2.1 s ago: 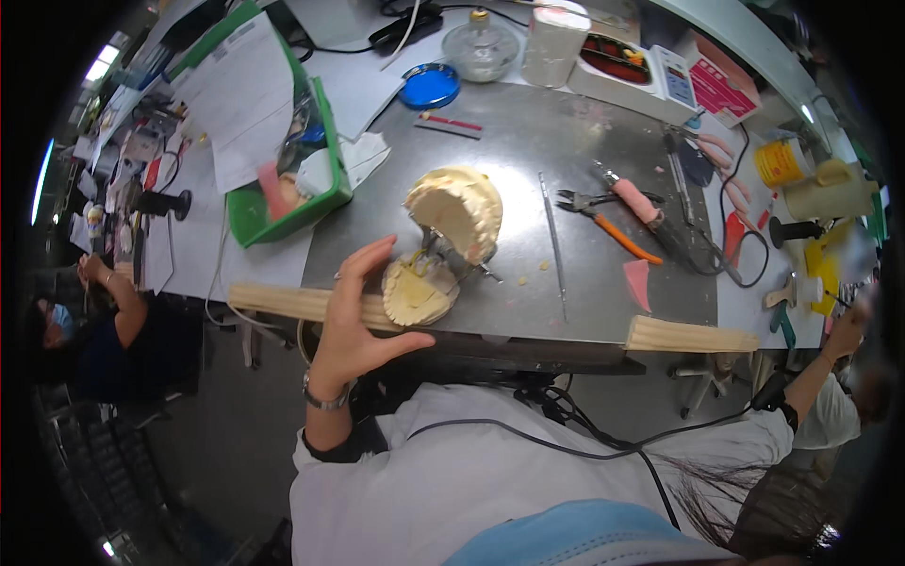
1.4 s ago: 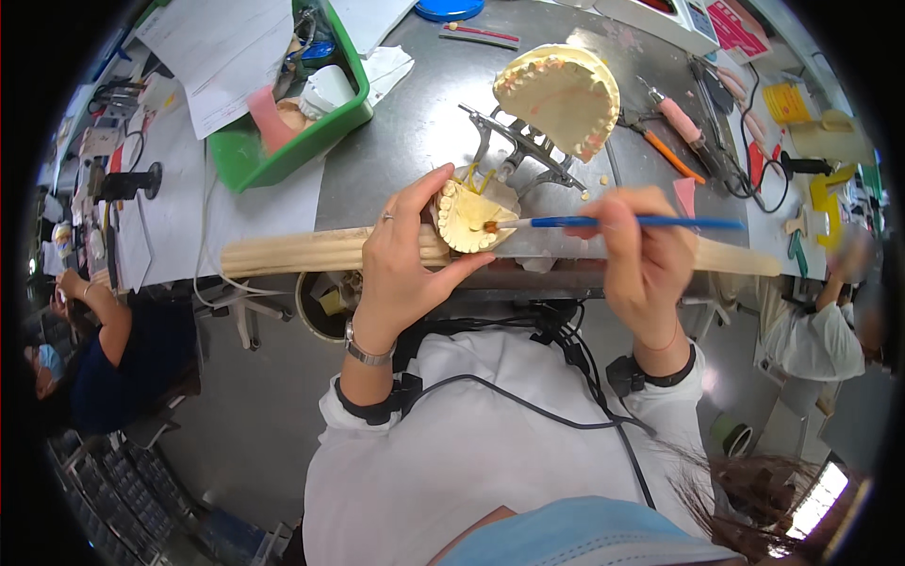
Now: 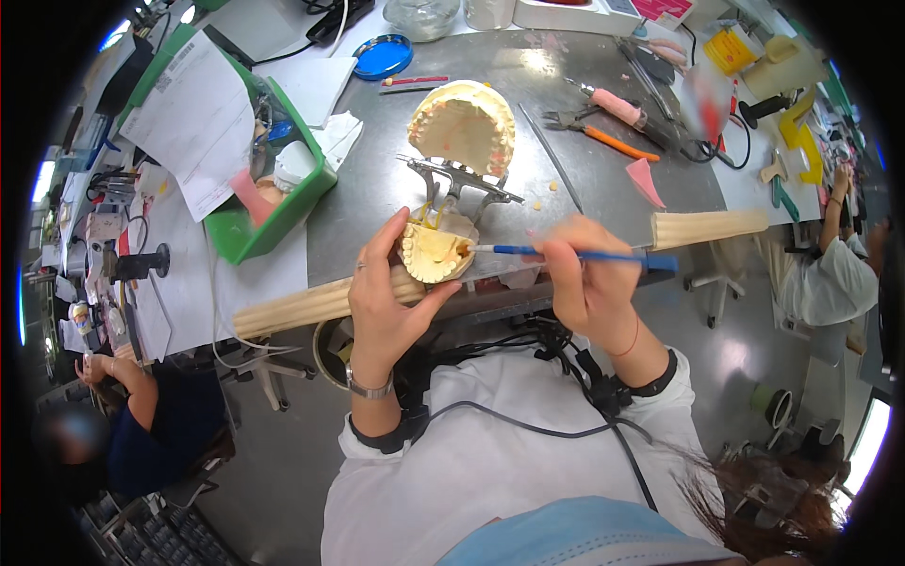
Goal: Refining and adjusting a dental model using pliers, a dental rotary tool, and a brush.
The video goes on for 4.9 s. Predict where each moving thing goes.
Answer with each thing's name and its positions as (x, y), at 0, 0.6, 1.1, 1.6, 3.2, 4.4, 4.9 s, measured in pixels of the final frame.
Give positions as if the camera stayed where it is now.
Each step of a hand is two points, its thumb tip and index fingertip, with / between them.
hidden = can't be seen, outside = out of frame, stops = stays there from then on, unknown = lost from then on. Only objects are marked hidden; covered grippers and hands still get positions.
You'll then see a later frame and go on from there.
blue-handled brush: (568, 253) (667, 225) (845, 189) hidden (820, 157) stops
pink wax sheet: (643, 180) (643, 180) (643, 180) (643, 180) (524, 293) outside outside
left hand: (454, 282)/(404, 216) (450, 276)/(409, 211) (370, 276)/(351, 235) (360, 266)/(353, 238) (517, 281)/(526, 280) (483, 348)/(469, 343) (485, 349)/(470, 353)
right hand: (534, 251)/(539, 248) (684, 210)/(664, 216) (852, 179)/(852, 184) (819, 143)/(825, 155) (549, 298)/(562, 295) outside outside

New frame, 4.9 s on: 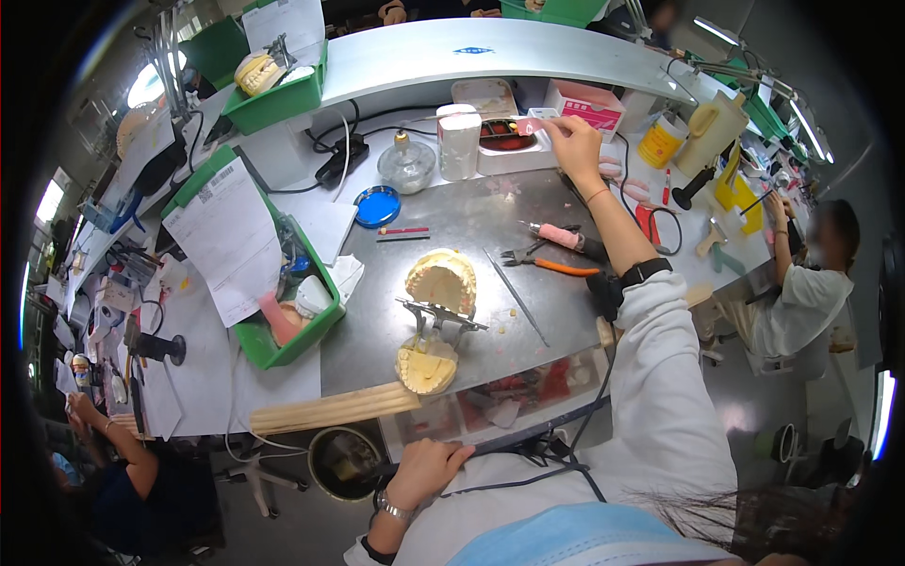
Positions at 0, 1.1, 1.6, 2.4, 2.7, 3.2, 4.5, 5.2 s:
pink wax sheet: (529, 126) (490, 396) (499, 412) (537, 303) stops
small pink wax piece: hidden hidden hidden (476, 398) (465, 401) (467, 404) (449, 375) (447, 368)
workbench drawer: (502, 403) (492, 426) stops
left hand: (472, 451)/(459, 457) (476, 406)/(467, 387) (479, 405)/(483, 403) (470, 416)/(459, 391) (465, 411)/(470, 387) (464, 416)/(476, 415) (447, 394)/(427, 375) (446, 386)/(441, 374)
right hand: (547, 126)/(550, 124) (508, 400)/(510, 387) (503, 412)/(498, 410) (495, 405)/(486, 396) (485, 412)/(472, 396) (479, 405)/(463, 388) (475, 375)/(451, 372) (474, 373)/(458, 366)

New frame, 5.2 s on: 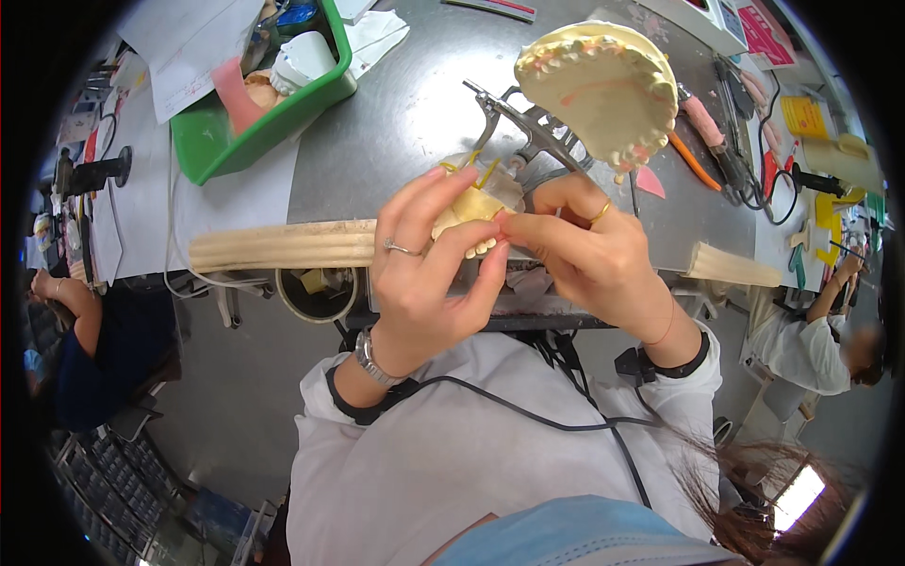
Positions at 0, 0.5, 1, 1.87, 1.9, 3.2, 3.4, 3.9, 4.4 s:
dental model on metal articulator: (537, 139) (538, 145) (524, 140) (537, 138) (538, 137) (560, 155) (564, 151) (563, 154) (570, 157)
left hand: (487, 245)/(488, 228) (490, 246)/(492, 236) (499, 234)/(501, 223) (499, 241)/(491, 204) (501, 244)/(490, 201) (484, 242)/(487, 216) (481, 243)/(486, 221) (478, 246)/(476, 228) (478, 248)/(476, 232)
right hand: (534, 240)/(519, 225) (531, 249)/(526, 233) (640, 212)/(648, 202) (585, 240)/(593, 229) (571, 251)/(580, 239) (521, 234)/(511, 217) (523, 235)/(511, 224) (541, 239)/(517, 229) (545, 240)/(518, 233)

